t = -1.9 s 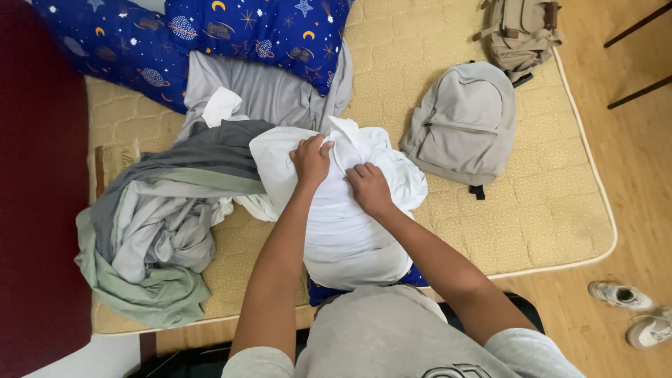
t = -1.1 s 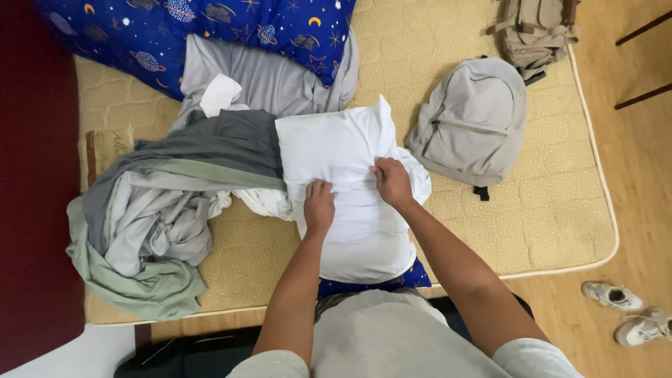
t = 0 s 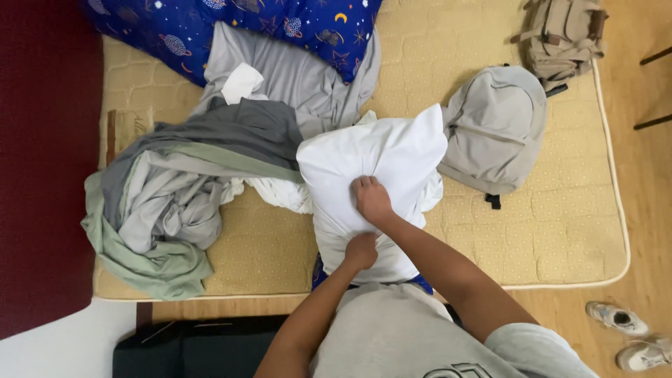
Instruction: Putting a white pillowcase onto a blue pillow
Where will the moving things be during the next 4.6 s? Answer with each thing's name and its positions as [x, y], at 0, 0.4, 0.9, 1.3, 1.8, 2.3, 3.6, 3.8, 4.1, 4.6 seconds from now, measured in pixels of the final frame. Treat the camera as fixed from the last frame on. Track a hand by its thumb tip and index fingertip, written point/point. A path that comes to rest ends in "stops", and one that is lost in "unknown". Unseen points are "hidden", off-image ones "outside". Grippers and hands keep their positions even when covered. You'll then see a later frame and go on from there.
white pillowcase: [368, 189] [370, 188] [373, 191] [373, 207] [373, 199] [373, 185] [385, 194] [378, 192] [379, 186] [383, 189]
blue space-print pillow: [370, 281] [329, 277] [352, 293] [340, 288] [371, 297] [371, 287] [364, 290] [372, 287] [376, 282] [378, 297]
left hand: [375, 244]/[374, 241] [375, 239]/[375, 244] [362, 242]/[361, 243] [305, 174]/[293, 187] [328, 168]/[330, 168] [332, 164]/[322, 156] [333, 165]/[333, 166] [321, 185]/[322, 190] [327, 211]/[323, 207] [338, 219]/[339, 226]
right hand: [359, 192]/[358, 185] [343, 207]/[360, 201] [347, 210]/[352, 212] [349, 253]/[351, 253] [381, 149]/[381, 135] [365, 99]/[363, 104] [346, 187]/[349, 188] [351, 164]/[354, 158] [361, 158]/[359, 145] [357, 177]/[364, 154]

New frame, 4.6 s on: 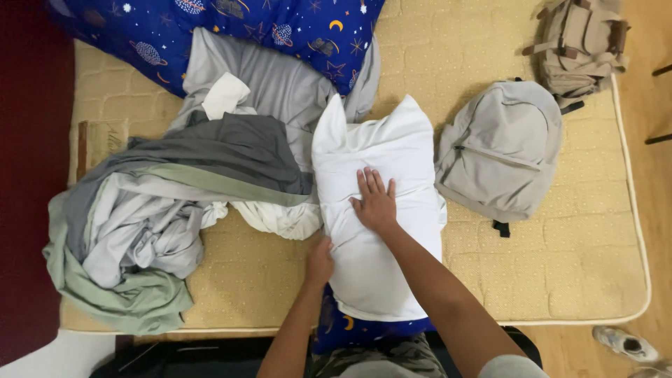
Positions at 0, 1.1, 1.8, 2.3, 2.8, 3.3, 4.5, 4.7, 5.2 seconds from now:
white pillowcase: [378, 212] [367, 223] [386, 225] [383, 224] [390, 225] [378, 222] [375, 186] [379, 193] [367, 158]
blue space-print pillow: [370, 329] [383, 344] [343, 321] [335, 315] [360, 334] [374, 335] [381, 295] [375, 293] [365, 265]
left hand: [330, 243]/[331, 250] [293, 204]/[288, 207] [316, 166]/[303, 172] [327, 171]/[314, 179] [329, 157]/[314, 165] [341, 287]/[335, 272] [362, 237]/[355, 229] [339, 249]/[335, 238] [346, 208]/[338, 196]
right hand: [351, 199]/[359, 173] [347, 233]/[348, 234] [353, 267]/[359, 264] [346, 247]/[344, 232] [344, 244]/[347, 247] [366, 268]/[365, 242] [434, 231]/[425, 243] [419, 243]/[409, 257] [431, 184]/[423, 195]

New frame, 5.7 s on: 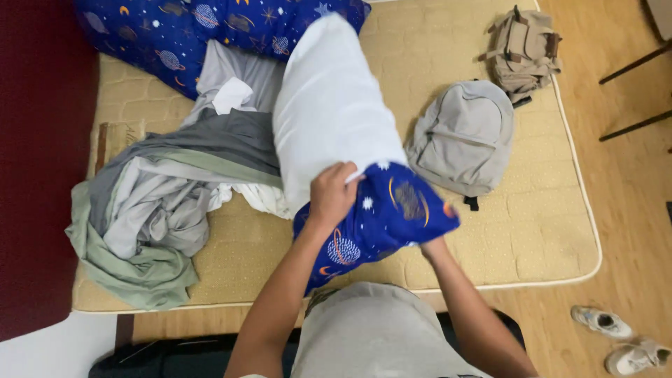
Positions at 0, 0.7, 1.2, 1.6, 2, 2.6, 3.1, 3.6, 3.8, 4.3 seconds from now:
white pillowcase: [334, 116] [335, 182] [342, 175] [333, 152] [341, 130] [338, 154] [330, 141] [334, 167] [345, 176] [337, 170]
blue space-print pillow: [373, 218] [343, 272] [362, 264] [351, 236] [362, 241] [370, 260] [357, 244] [353, 275] [354, 287] [362, 269]
left hand: [363, 175]/[356, 177] [384, 241]/[375, 246] [361, 231]/[361, 224] [328, 179]/[326, 175] [327, 195]/[335, 198] [328, 238]/[332, 239] [358, 183]/[360, 179] [342, 162]/[341, 159] [348, 163]/[352, 151] [330, 143]/[308, 134]
right hand: [419, 208]/[422, 209] [340, 257]/[344, 239] [388, 237]/[390, 221] [390, 222]/[379, 214] [369, 220]/[380, 210] [372, 233]/[383, 232] [369, 199]/[368, 201] [360, 240]/[360, 245] [369, 267]/[368, 273] [349, 220]/[348, 223]

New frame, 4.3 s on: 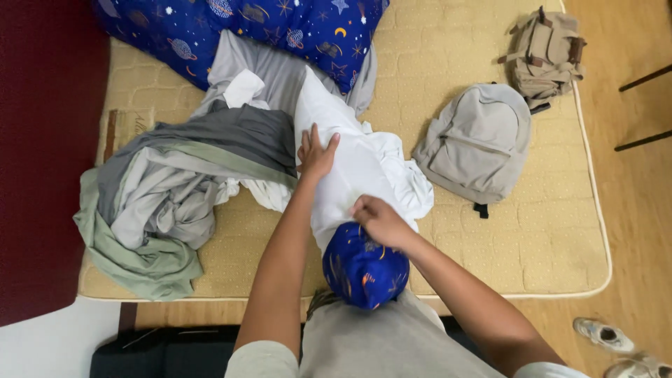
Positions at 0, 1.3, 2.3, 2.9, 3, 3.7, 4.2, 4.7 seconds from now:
white pillowcase: [344, 163] [360, 160] [349, 161] [345, 163] [350, 158] [351, 181] [328, 201] [325, 190]
blue space-print pillow: [365, 265] [373, 276] [369, 277] [364, 279] [363, 272] [364, 281] [362, 296] [362, 283]
left hand: [338, 135]/[315, 125] [374, 222]/[366, 211] [366, 240]/[367, 249] [363, 235]/[361, 241] [353, 215]/[355, 218] [326, 121]/[329, 121] [306, 123]/[303, 131] [322, 184]/[319, 189]
right hand: [355, 215]/[354, 218] [369, 184]/[373, 168] [342, 157]/[353, 159] [341, 150]/[349, 169] [346, 168]/[353, 179] [336, 213]/[346, 218] [322, 234]/[333, 243] [330, 218]/[338, 228]

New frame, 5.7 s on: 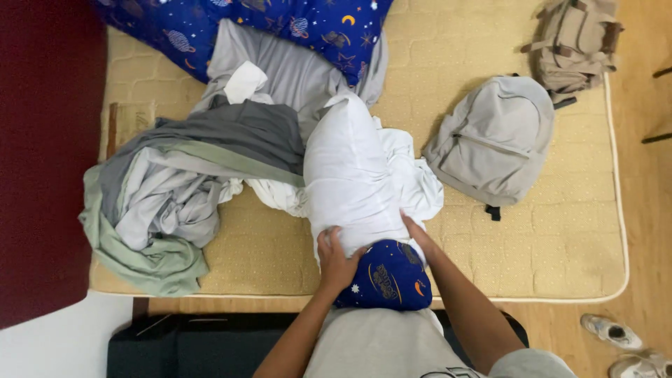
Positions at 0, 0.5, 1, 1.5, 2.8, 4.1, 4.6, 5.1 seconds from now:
white pillowcase: [352, 176] [356, 146] [367, 169] [365, 165] [384, 196] [375, 181] [377, 183] [374, 196]
blue space-print pillow: [384, 275] [373, 257] [378, 274] [378, 264] [352, 297] [337, 288] [360, 291] [363, 281]
left hand: [367, 249]/[340, 226] [326, 222]/[325, 215] [357, 251]/[361, 241] [346, 238]/[351, 225] [374, 264]/[391, 260] [399, 285]/[406, 287] [389, 187]/[388, 182] [372, 170]/[369, 153]
right hand: [397, 210]/[396, 217] [376, 193]/[372, 180] [394, 273]/[396, 253] [409, 242]/[409, 236] [384, 292]/[373, 287] [385, 186]/[386, 181] [379, 192]/[376, 193] [368, 230]/[366, 231]

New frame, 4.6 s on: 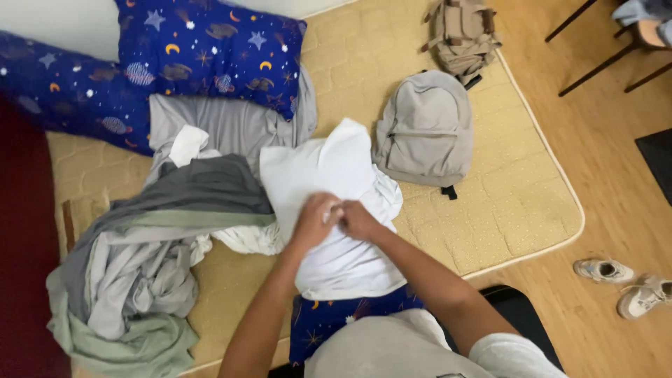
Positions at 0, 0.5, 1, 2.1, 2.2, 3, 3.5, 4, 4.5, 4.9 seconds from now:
white pillowcase: [331, 210] [336, 223] [324, 219] [328, 209] [328, 213] [331, 196] [325, 215] [294, 206] [316, 240] [321, 246]
blue space-print pillow: [344, 317] [349, 307] [342, 315] [356, 308] [356, 308] [368, 305] [383, 305] [371, 282] [369, 353] [360, 346]
left hand: [340, 211]/[339, 207] [328, 200]/[322, 185] [323, 255]/[311, 243] [343, 286]/[336, 271] [348, 292]/[341, 273] [328, 269]/[339, 274] [320, 317]/[330, 314] [337, 308]/[332, 305] [298, 178]/[262, 175] [317, 198]/[277, 185]
right hand: [337, 218]/[335, 220] [339, 256]/[338, 257] [358, 247]/[356, 234] [374, 260]/[376, 256] [377, 266]/[377, 258] [343, 247]/[339, 247] [379, 267]/[378, 266] [349, 203]/[344, 209] [355, 309]/[351, 325] [355, 331]/[357, 323]

